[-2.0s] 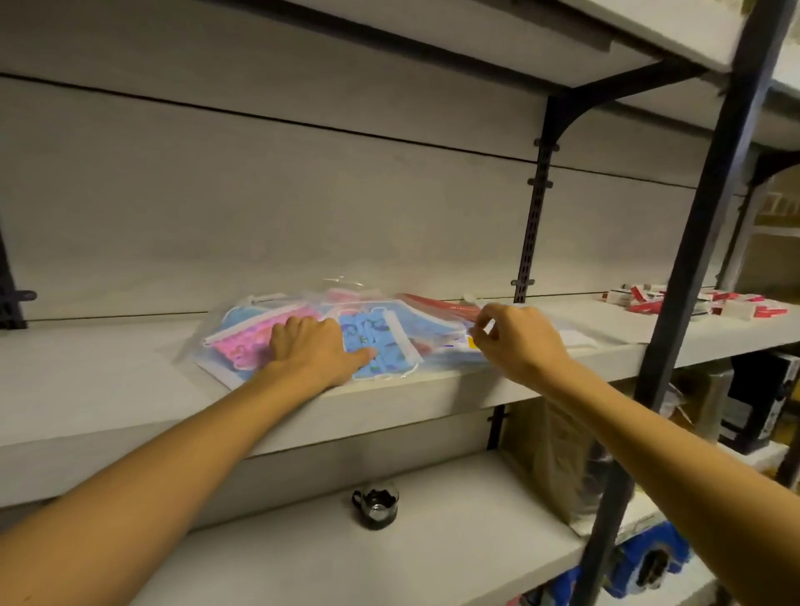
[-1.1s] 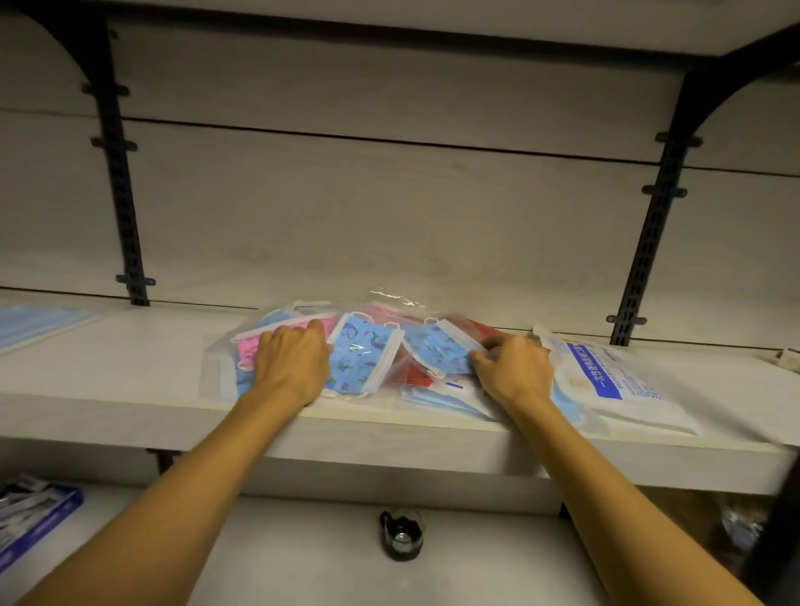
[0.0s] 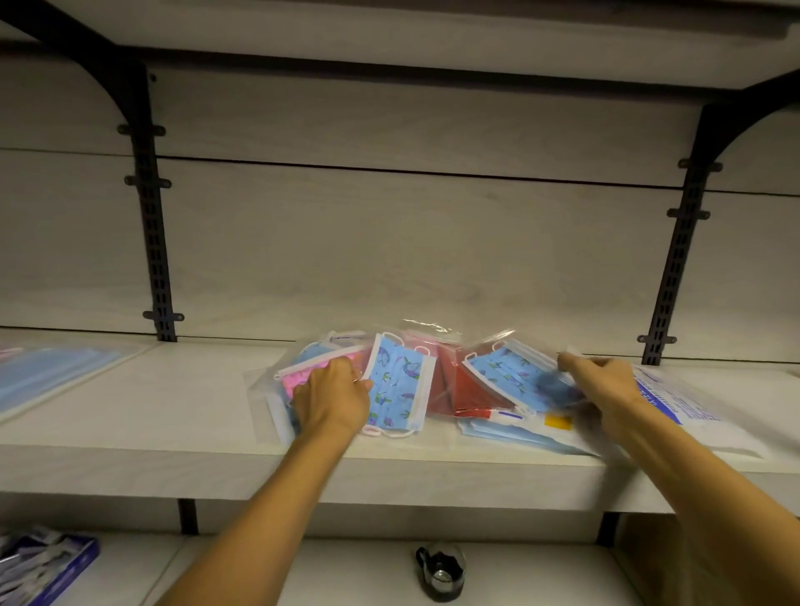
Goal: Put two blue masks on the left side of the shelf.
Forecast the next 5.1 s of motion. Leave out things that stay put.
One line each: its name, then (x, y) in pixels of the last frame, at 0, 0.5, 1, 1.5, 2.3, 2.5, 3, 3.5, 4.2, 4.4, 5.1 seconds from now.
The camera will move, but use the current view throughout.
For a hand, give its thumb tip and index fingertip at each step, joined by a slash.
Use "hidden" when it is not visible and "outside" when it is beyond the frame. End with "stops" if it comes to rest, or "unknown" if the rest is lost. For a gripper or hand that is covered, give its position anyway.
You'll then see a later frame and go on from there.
blue patterned mask in clear bag: (398, 385) (395, 352) (293, 385) outside outside outside outside outside outside outside outside
blue patterned mask in clear bag: (521, 377) (549, 386) (460, 347) (189, 376) outside outside outside outside outside outside outside
left hand: (364, 373)/(354, 385) (358, 347)/(351, 351) (247, 402)/(234, 411) outside outside outside outside outside outside outside outside
right hand: (548, 367)/(556, 380) (591, 388)/(590, 385) (512, 378)/(511, 368) (253, 421)/(257, 399) outside outside outside outside outside outside outside

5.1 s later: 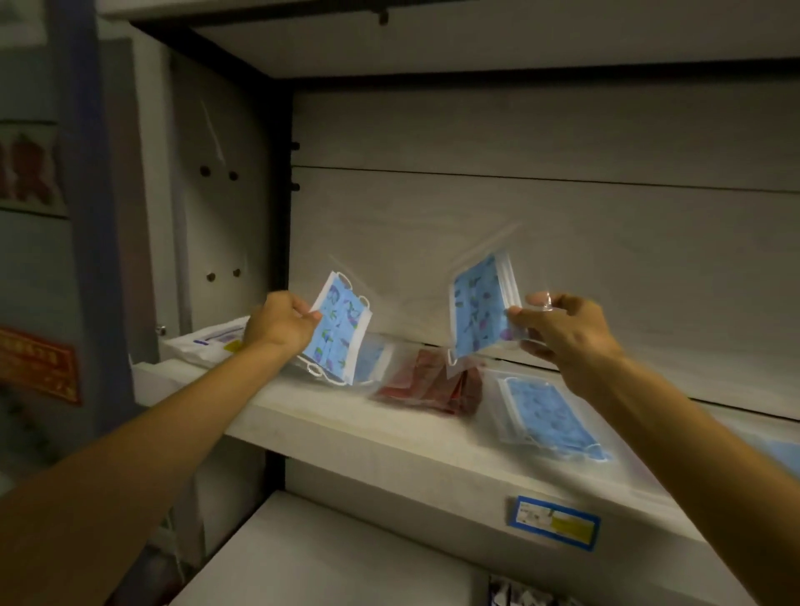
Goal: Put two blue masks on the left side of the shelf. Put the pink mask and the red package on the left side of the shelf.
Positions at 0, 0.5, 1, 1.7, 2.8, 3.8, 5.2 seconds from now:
blue patterned mask in clear bag: (338, 327) (353, 359) (353, 359) hidden hidden hidden hidden
blue patterned mask in clear bag: (482, 306) (438, 306) (356, 331) (347, 355) stops
left hand: (319, 312)/(309, 317) (323, 315)/(305, 297) (275, 298)/(275, 288) (313, 315)/(315, 301) outside unknown
right hand: (507, 309)/(523, 302) (453, 307)/(472, 300) (371, 322)/(388, 318) (375, 342)/(397, 327) outside unknown

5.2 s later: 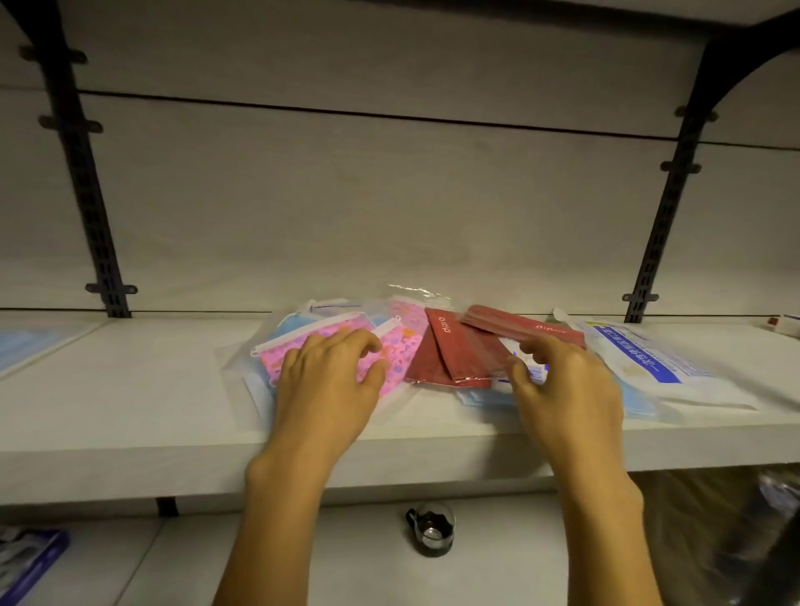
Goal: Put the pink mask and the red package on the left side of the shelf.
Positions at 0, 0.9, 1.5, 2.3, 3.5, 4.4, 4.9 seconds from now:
pink patterned mask in clear bag: (391, 356) (377, 370) (372, 372) (372, 309) outside outside outside
red dipro mask package: (460, 346) (467, 351) (460, 341) (523, 302) (137, 424) outside outside
left hand: (383, 356)/(382, 343) (346, 361)/(323, 349) (317, 355)/(316, 354) (329, 293)/(324, 295) outside unknown
right hand: (516, 359)/(523, 340) (500, 363)/(510, 350) (495, 350)/(508, 348) (557, 338)/(565, 334) (151, 526)/(165, 523) outside outside

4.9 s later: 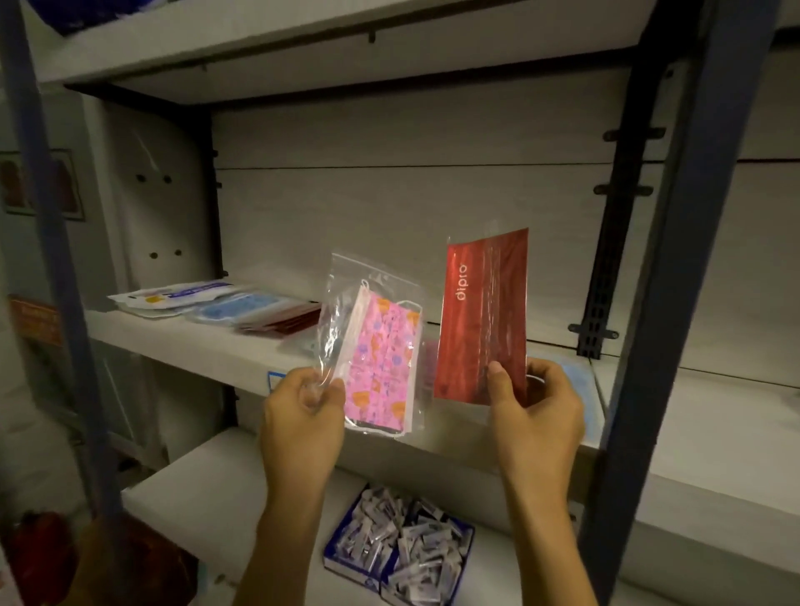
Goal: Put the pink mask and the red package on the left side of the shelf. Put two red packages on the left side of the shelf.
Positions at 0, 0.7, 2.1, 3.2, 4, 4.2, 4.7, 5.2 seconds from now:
pink patterned mask in clear bag: (380, 362) (439, 360) stops
red dipro mask package: (482, 317) (514, 320) (356, 316) (305, 318) (305, 318) (305, 318) (305, 318) hidden
left hand: (338, 384)/(342, 379) (413, 343)/(401, 336) (249, 327)/(254, 313) (208, 300)/(213, 294) (261, 324)/(271, 318) (299, 357)/(313, 347) (467, 514)/(479, 492) outside
right hand: (493, 360)/(504, 362) (494, 338)/(504, 338) (319, 322)/(331, 318) (282, 305)/(303, 308) (302, 347)/(326, 331) (346, 388)/(377, 369) outside outside

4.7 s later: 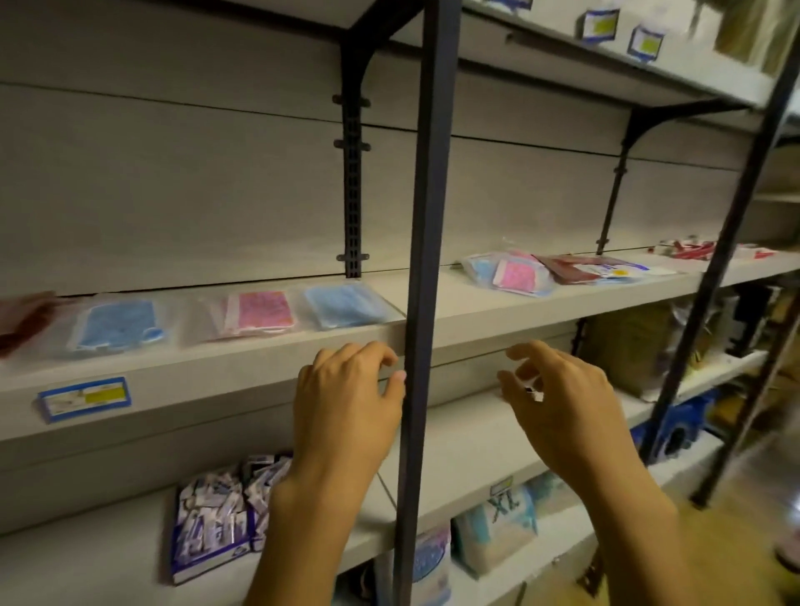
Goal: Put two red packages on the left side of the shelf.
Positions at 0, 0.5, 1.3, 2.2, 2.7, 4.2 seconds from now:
red dipro mask package: (566, 270) (566, 270) (566, 270) (571, 271) (564, 261) (588, 249)
red dipro mask package: (578, 259) (578, 259) (578, 259) (578, 259) (575, 263) (603, 228)
left hand: (403, 361)/(398, 350) (545, 317)/(537, 309) (584, 282)/(576, 279) (576, 275)/(559, 274) (564, 261)/(556, 263) (596, 261)/(587, 263)
right hand: (495, 373)/(502, 348) (596, 341)/(597, 323) (623, 288)/(620, 279) (625, 259)/(619, 257) (609, 258)/(605, 257) (651, 223)/(650, 226)

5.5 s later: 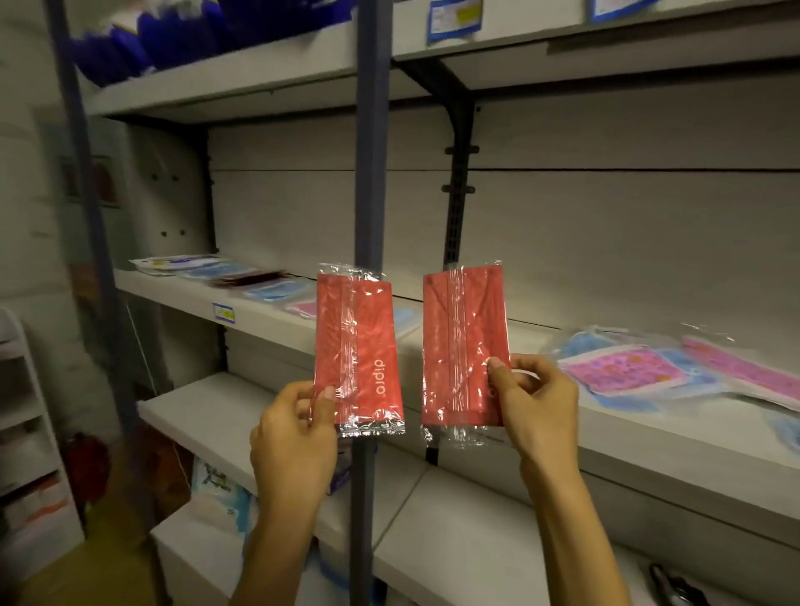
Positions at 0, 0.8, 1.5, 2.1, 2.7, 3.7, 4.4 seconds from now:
red dipro mask package: (358, 354) (172, 330) (194, 271) (187, 235) (189, 239) (200, 231) (224, 267)
red dipro mask package: (465, 347) (254, 311) (241, 256) (221, 240) (210, 253) (207, 260) hidden
left hand: (329, 385)/(327, 387) (151, 351)/(150, 358) (180, 284)/(181, 289) (181, 247)/(179, 248) (183, 249)/(185, 249) (202, 237)/(198, 235) (215, 259)/(216, 256)
right hand: (492, 356)/(492, 362) (288, 318)/(288, 324) (271, 263)/(271, 270) (252, 246)/(258, 251) (246, 260)/(249, 265) (267, 252)/(280, 255) (260, 255)/(272, 255)

